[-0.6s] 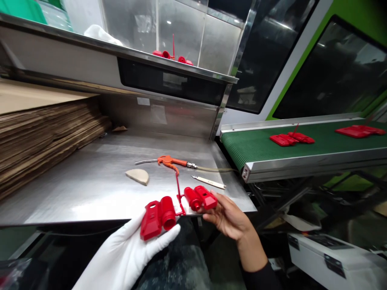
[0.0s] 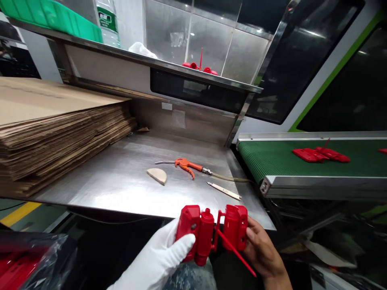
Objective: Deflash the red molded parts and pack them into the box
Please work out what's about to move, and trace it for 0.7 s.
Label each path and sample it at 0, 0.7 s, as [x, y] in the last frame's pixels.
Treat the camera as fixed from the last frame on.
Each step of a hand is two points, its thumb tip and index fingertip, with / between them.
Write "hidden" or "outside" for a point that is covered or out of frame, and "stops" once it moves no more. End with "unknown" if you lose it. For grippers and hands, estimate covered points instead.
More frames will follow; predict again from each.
red molded plastic part: [195, 234] [175, 228]
red molded plastic part: [235, 228] [220, 236]
thin red plastic sprue: [230, 246] [192, 247]
left hand: [198, 235]/[204, 213] [180, 230]/[184, 224]
right hand: [245, 228]/[236, 211] [233, 259]/[219, 227]

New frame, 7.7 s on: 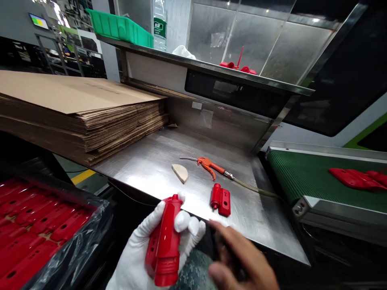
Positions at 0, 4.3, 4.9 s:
red molded plastic part: [164, 242] [134, 192] [130, 184]
orange air blow gun: [207, 164] [209, 157] [209, 168]
left hand: [173, 210]/[179, 210] [150, 189]/[140, 179] [120, 167]/[136, 162]
right hand: [219, 260]/[216, 222] [213, 166]/[216, 160] [219, 181]/[217, 162]

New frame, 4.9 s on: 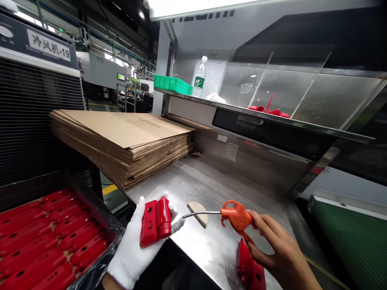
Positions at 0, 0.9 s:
left hand: [151, 202]/[164, 196] [144, 209]/[154, 196]
right hand: [250, 238]/[248, 213] [254, 241]/[256, 214]

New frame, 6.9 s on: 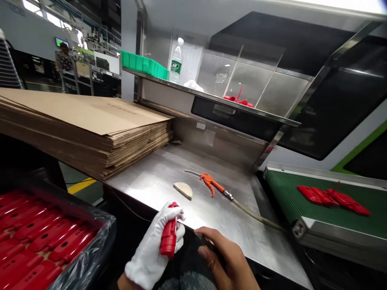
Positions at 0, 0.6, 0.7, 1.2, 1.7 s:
red molded plastic part: [170, 231] [182, 241] [184, 243] [187, 244] [189, 244]
left hand: [180, 209]/[176, 212] [199, 219]/[190, 209] [201, 220]/[190, 208] [205, 211]/[191, 217] [210, 210]/[194, 214]
right hand: [201, 250]/[194, 236] [180, 288]/[190, 237] outside/[191, 238] outside/[196, 236] outside/[198, 237]

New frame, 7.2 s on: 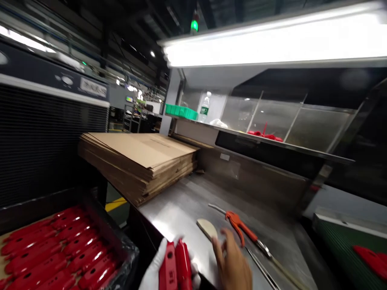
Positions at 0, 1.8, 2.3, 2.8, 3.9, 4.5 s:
red molded plastic part: hidden hidden hidden outside [194, 285] [178, 241]
orange air blow gun: [236, 222] [236, 222] [236, 222] [236, 222] [235, 219] [248, 246]
beige half-round pad: [207, 229] hidden hidden [250, 278] [225, 224] [225, 224]

